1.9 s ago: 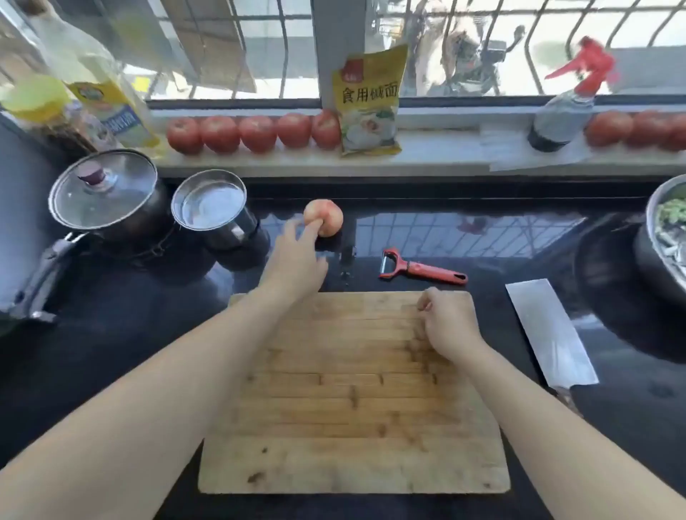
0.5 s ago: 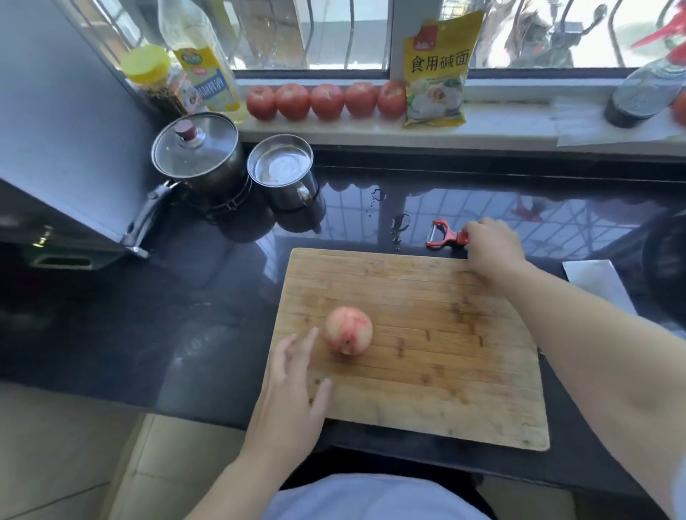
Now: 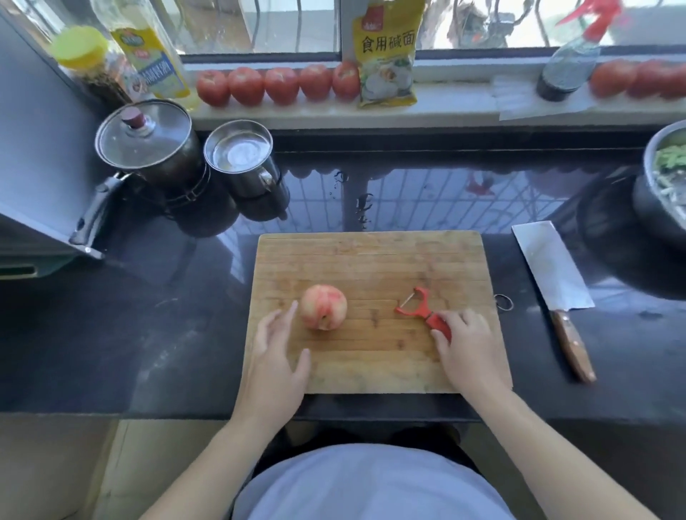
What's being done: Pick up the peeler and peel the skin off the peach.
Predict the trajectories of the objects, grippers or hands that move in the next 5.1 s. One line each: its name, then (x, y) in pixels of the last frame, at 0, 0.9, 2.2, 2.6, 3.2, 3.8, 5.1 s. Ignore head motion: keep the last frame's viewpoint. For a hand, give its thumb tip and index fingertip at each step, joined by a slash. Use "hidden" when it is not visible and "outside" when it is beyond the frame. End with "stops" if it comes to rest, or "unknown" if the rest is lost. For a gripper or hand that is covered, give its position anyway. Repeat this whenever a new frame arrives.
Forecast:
pink and yellow peach: (323, 307) (329, 296) (332, 311) (333, 316) (331, 308) (342, 298) (340, 301)
red Y-shaped peeler: (431, 315) (414, 314) (380, 310) (391, 303) (412, 290) (388, 314) (399, 294)
left hand: (305, 347)/(295, 300) (341, 318)/(329, 276) (356, 336)/(332, 290) (355, 336)/(339, 294) (347, 322)/(324, 282) (366, 320)/(343, 279) (335, 283)/(349, 277)
right hand: (439, 332)/(441, 317) (412, 304)/(418, 304) (368, 290)/(376, 309) (374, 283)/(383, 301) (391, 272)/(397, 289) (357, 303)/(363, 302) (389, 280)/(379, 269)

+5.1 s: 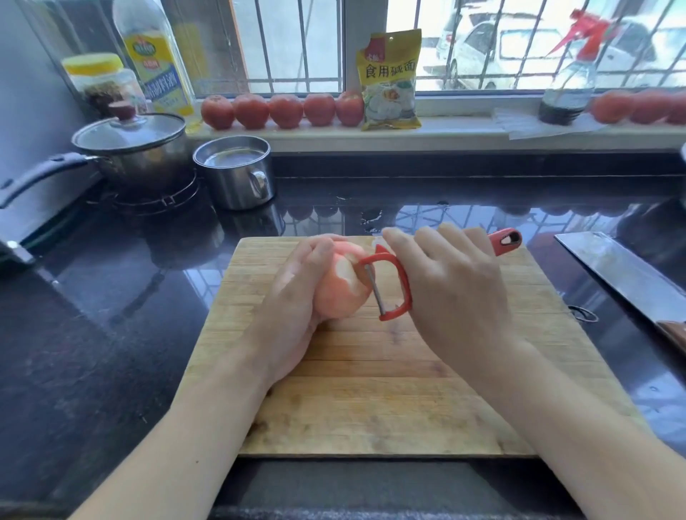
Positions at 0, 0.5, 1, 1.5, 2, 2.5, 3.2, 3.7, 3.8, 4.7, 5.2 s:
pink and yellow peach: (342, 282) (335, 286) (334, 280) (334, 272) (322, 259) (340, 291) (341, 306) (352, 312) (352, 309) (356, 322) (365, 326)
red Y-shaped peeler: (431, 268) (410, 275) (463, 253) (469, 252) (497, 264) (478, 279) (446, 282) (472, 272) (479, 272) (477, 278) (497, 256)
left hand: (334, 238)/(355, 248) (326, 248)/(355, 257) (324, 235)/(352, 261) (312, 228)/(363, 257) (299, 224)/(344, 241) (328, 248)/(375, 274) (336, 257)/(403, 290) (350, 264)/(405, 287) (350, 262)/(406, 288) (359, 274)/(413, 293) (368, 283)/(409, 291)
right hand: (413, 251)/(398, 234) (398, 251)/(385, 240) (453, 258)/(444, 236) (454, 254)/(447, 244) (487, 274)/(471, 266) (456, 273)/(449, 270) (420, 276)/(408, 268) (476, 281)/(448, 267) (481, 277)/(453, 266) (468, 283)/(447, 270) (490, 254)/(478, 263)

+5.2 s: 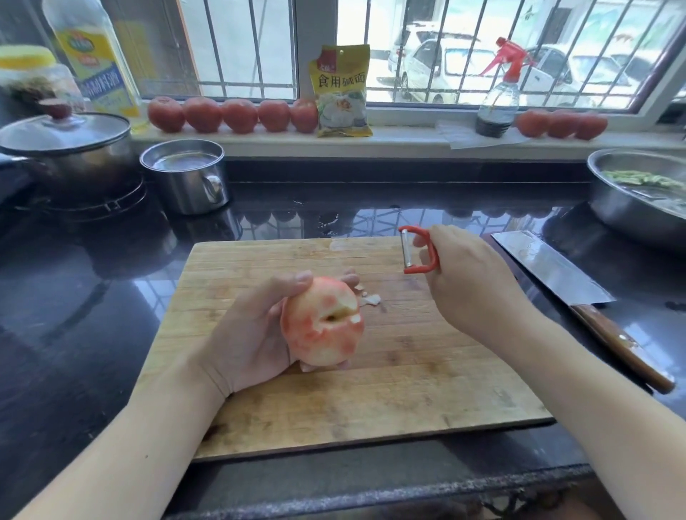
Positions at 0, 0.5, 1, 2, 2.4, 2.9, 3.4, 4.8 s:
pink and yellow peach: (322, 322) (288, 269) (305, 275) (313, 284) (311, 277) (307, 283) (306, 285) (307, 278)
red Y-shaped peeler: (439, 253) (407, 256) (399, 281) (444, 275) (419, 271) (394, 287) (396, 298) (439, 283)
left hand: (322, 280)/(362, 288) (267, 232)/(318, 247) (301, 255)/(310, 239) (298, 257)/(313, 245) (285, 242)/(318, 250) (316, 273)/(305, 249) (319, 289)/(306, 253) (289, 250)/(309, 245)
right hand: (433, 251)/(424, 260) (390, 254)/(393, 273) (393, 291)/(376, 273) (432, 273)/(409, 256) (428, 279)/(404, 270) (391, 286)/(366, 273) (384, 304)/(371, 289) (429, 285)/(410, 266)

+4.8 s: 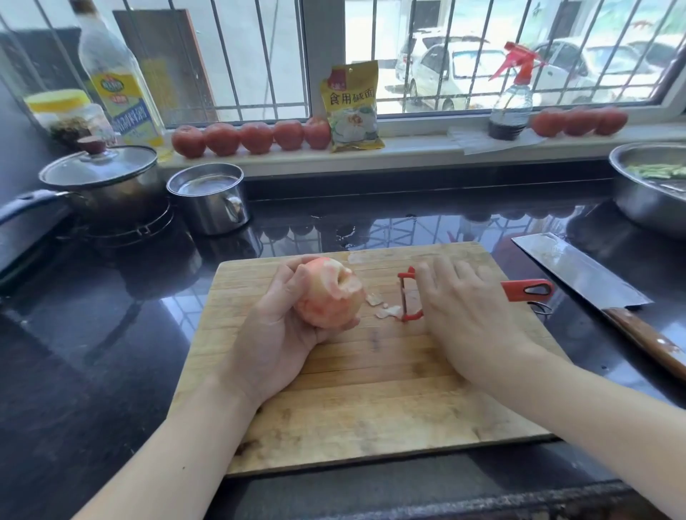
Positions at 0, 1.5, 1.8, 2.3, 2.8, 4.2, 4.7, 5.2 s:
pink and yellow peach: (329, 294) (330, 301) (328, 296) (323, 304) (323, 314) (328, 300) (328, 308) (336, 311)
red Y-shaped peeler: (461, 293) (451, 283) (476, 272) (402, 278) (434, 262) (442, 275) (399, 270) (450, 278)
left hand: (311, 267)/(329, 261) (316, 275)/(332, 265) (306, 262)/(348, 271) (313, 262)/(358, 283) (320, 274)/(355, 299) (317, 264)/(349, 274) (324, 272)/(348, 279) (330, 270)/(357, 282)
right hand: (450, 295)/(430, 276) (445, 277)/(432, 245) (479, 286)/(450, 240) (408, 276)/(385, 284) (448, 267)/(418, 267) (432, 281)/(419, 277) (410, 259)/(392, 272) (457, 286)/(430, 277)

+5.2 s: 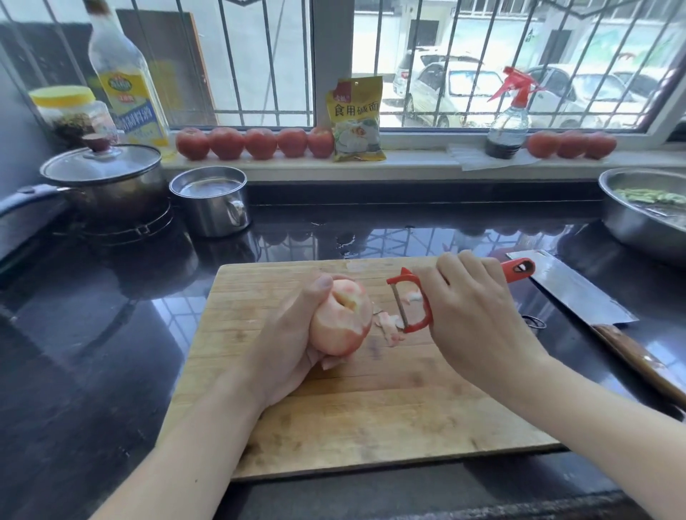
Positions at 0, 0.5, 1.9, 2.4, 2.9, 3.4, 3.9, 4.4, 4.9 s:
pink and yellow peach: (340, 317) (345, 323) (341, 322) (335, 300) (339, 314) (338, 303) (331, 299) (331, 295) (335, 304)
red Y-shaped peeler: (450, 289) (428, 281) (447, 286) (448, 296) (420, 283) (441, 286) (403, 296) (404, 301) (434, 293)
left hand: (336, 277)/(360, 290) (341, 286)/(363, 296) (333, 289)/(358, 291) (336, 284)/(350, 272) (339, 304)/(346, 291) (335, 282)/(350, 274) (348, 293)/(327, 271) (328, 271)/(326, 259) (327, 281)/(339, 276)
right hand: (457, 298)/(431, 288) (435, 274)/(416, 279) (449, 283)/(429, 290) (454, 307)/(430, 300) (431, 278)/(411, 286) (444, 296)/(421, 283) (404, 298)/(385, 293) (395, 296)/(381, 301) (437, 291)/(419, 293)

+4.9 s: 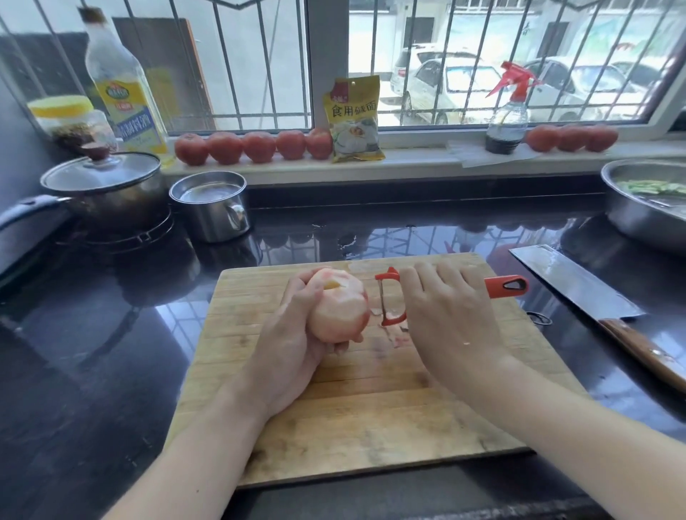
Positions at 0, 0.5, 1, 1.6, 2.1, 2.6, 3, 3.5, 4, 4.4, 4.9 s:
red Y-shaped peeler: (437, 293) (452, 279) (465, 270) (429, 306) (416, 302) (458, 295) (397, 306) (473, 302) (418, 298) (470, 289) (410, 303)
left hand: (329, 284)/(341, 278) (329, 299)/(340, 280) (332, 287)/(350, 274) (330, 281)/(348, 277) (326, 282)/(345, 285) (331, 287)/(339, 280) (336, 291)/(338, 279) (329, 286)/(343, 280) (329, 289)/(343, 286) (327, 286)/(347, 283) (326, 280)/(346, 275)
right hand: (440, 291)/(422, 293) (470, 299)/(431, 285) (484, 286)/(441, 231) (411, 313)/(413, 316) (413, 310)/(400, 312) (439, 297)/(427, 289) (354, 307)/(371, 327) (445, 293)/(433, 285) (415, 287)/(400, 301) (469, 300)/(449, 283) (406, 299)/(388, 307)

